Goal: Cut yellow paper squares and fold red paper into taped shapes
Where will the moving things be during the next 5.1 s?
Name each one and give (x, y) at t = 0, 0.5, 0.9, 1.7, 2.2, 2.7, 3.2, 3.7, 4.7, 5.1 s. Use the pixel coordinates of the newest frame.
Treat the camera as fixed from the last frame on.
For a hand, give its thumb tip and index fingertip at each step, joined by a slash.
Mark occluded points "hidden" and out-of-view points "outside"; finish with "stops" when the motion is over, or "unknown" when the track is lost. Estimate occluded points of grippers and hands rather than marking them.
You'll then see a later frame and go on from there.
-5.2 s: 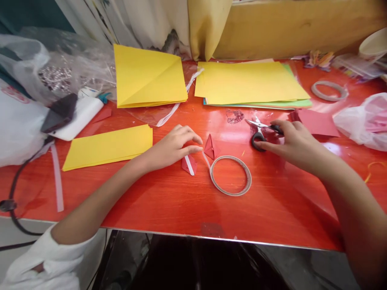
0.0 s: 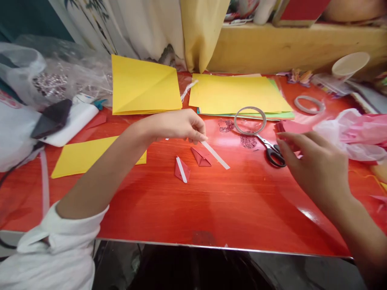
strip of white tape: (216, 155) (205, 151) (211, 141) (208, 152) (205, 157) (207, 160) (207, 160) (206, 157) stops
left hand: (204, 142)/(200, 146) (198, 139)/(196, 143) (199, 128)/(201, 131) (198, 152)/(197, 152) (204, 139)/(196, 151) (195, 149)/(196, 152) (197, 150)/(195, 151) (198, 147)/(197, 149) (199, 145)/(198, 146) (199, 144)/(198, 146)
right hand: (281, 142)/(280, 137) (209, 160)/(211, 159) (214, 149)/(217, 154) (215, 155)/(218, 161) (208, 159)/(212, 166) stops

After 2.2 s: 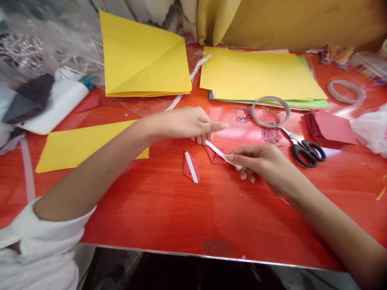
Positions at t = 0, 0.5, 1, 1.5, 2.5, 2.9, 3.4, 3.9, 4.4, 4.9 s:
folded red paper shape: (215, 155) (215, 155) (215, 155) (215, 155) (215, 155) (215, 155) (215, 155) (215, 155) (216, 150) (216, 138)
strip of white tape: (221, 154) (222, 157) (222, 157) (221, 154) (221, 152) (221, 153) (221, 153) (222, 153) (223, 155) (222, 142)
left hand: (222, 131)/(209, 145) (208, 143)/(208, 146) (210, 144)/(206, 145) (211, 141)/(209, 143) (212, 138)/(210, 139) (212, 136)/(210, 139) (215, 137)/(207, 133) (215, 148)/(206, 140) (221, 148)/(213, 150) (213, 137)/(208, 139)
right hand: (225, 157)/(229, 165) (223, 158)/(228, 169) (223, 158)/(228, 167) (224, 155)/(229, 166) (224, 156)/(229, 167) (222, 155)/(229, 165) (222, 156)/(228, 165) (222, 156)/(227, 165) (223, 156)/(228, 163) (223, 156)/(237, 164)

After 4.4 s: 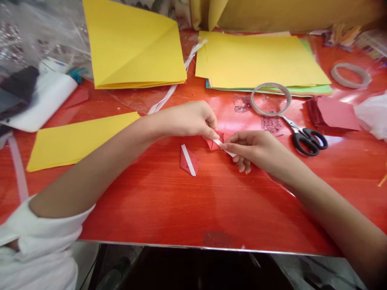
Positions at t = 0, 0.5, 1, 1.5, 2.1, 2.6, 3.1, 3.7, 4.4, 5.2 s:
black-handled scissors: (302, 135) (302, 135) (302, 135) (302, 135) (302, 135) (301, 138) (294, 141) (304, 110) (313, 124) (314, 131)
folded red paper shape: (213, 141) (213, 128) (214, 145) (212, 140) (226, 136) (242, 116) (252, 117) (248, 102) (265, 95) (270, 109)
strip of white tape: (221, 146) (219, 132) (223, 152) (229, 139) (245, 132) (269, 125) (275, 121) (289, 91) (316, 34) (327, 59)
left hand: (218, 139)/(211, 142) (210, 127)/(205, 130) (218, 145)/(217, 146) (226, 142)/(217, 145) (240, 134)/(238, 140) (239, 106)/(246, 121) (236, 116)/(233, 115) (261, 111)/(264, 83) (276, 83)/(264, 100) (281, 101)/(265, 117)
right hand: (221, 147)/(227, 154) (221, 147)/(236, 154) (223, 144)/(222, 152) (240, 142)/(238, 140) (252, 140)/(243, 131) (300, 142)/(299, 137) (297, 150)/(287, 144) (287, 129)/(282, 102) (331, 157)/(273, 110) (353, 171)/(276, 151)

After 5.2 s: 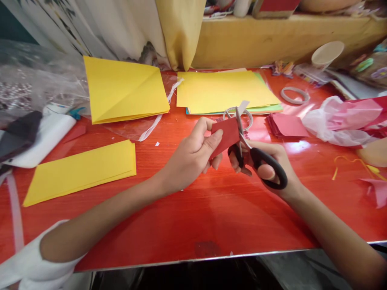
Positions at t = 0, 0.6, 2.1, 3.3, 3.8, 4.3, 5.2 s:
black-handled scissors: (247, 150) (246, 149) (245, 140) (224, 153) (224, 149) stops
folded red paper shape: (225, 135) (224, 136) (217, 131) (210, 160) (210, 160) (210, 160) hidden
small white tape offcut: hidden hidden (241, 103) (190, 116) (209, 154) (200, 184) (189, 178)
left hand: (225, 132)/(220, 141) (227, 133)/(220, 143) (218, 125)/(209, 134) (190, 116)/(190, 119) (210, 147)/(205, 140) (201, 188)/(189, 161) (168, 145)/(166, 148)
right hand: (265, 175)/(235, 164) (254, 167)/(244, 170) (246, 149)/(229, 140) (228, 156)/(226, 136) (229, 147)/(219, 149) (197, 185)/(195, 186) (187, 178)/(193, 182)

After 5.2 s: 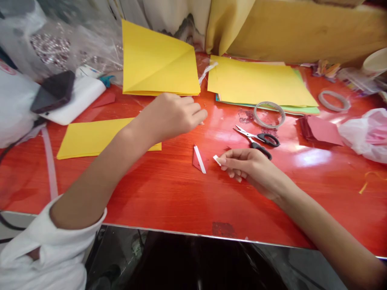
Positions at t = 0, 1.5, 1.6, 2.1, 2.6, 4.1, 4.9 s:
black-handled scissors: (256, 140) (256, 140) (256, 140) (256, 140) (256, 140) (256, 143) (284, 145)
folded red paper shape with white tape: (199, 160) (207, 168) (207, 168) (207, 169) (208, 167) hidden (226, 154)
small white tape offcut: (218, 160) (207, 163) (208, 163) (207, 162) (210, 162) hidden hidden
left hand: (203, 124)/(196, 128) (205, 160)/(193, 156) (204, 159)/(193, 156) (206, 160)/(194, 155) (203, 158)/(192, 157) (243, 150)/(235, 149) (251, 121)/(246, 127)
right hand: (218, 159)/(220, 165) (211, 161)/(217, 170) (211, 162)/(219, 170) (210, 161)/(230, 167) (215, 164)/(217, 167) (263, 147)/(258, 144) (281, 154)/(258, 141)

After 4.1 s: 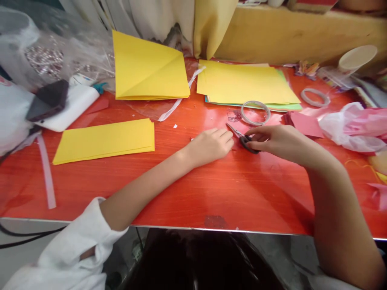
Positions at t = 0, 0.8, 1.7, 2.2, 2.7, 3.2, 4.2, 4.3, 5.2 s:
black-handled scissors: (244, 139) (266, 137) (269, 139) (269, 139) (268, 138) (267, 138) (270, 141) (269, 141) (274, 144)
folded red paper shape: hidden (237, 117) (244, 127) (244, 129) (246, 127) (241, 126) (230, 140) (232, 140) (230, 119)
strip of white tape: hidden (235, 117) (242, 128) (242, 130) (243, 128) (240, 126) hidden hidden hidden
left hand: (230, 147)/(224, 146) (231, 119)/(229, 125) (236, 129)/(235, 135) (238, 133)/(235, 140) (238, 130)/(234, 140) (234, 127)/(231, 136) (222, 121)/(226, 132) (225, 121)/(226, 131) (249, 126)/(241, 142)
right hand: (249, 143)/(246, 140) (259, 147)/(242, 137) (264, 148)/(261, 158) (260, 149)/(258, 156) (256, 149)/(249, 143) (264, 146)/(251, 149) (246, 154)/(243, 141) (245, 155)/(244, 141) (253, 152)/(249, 142)

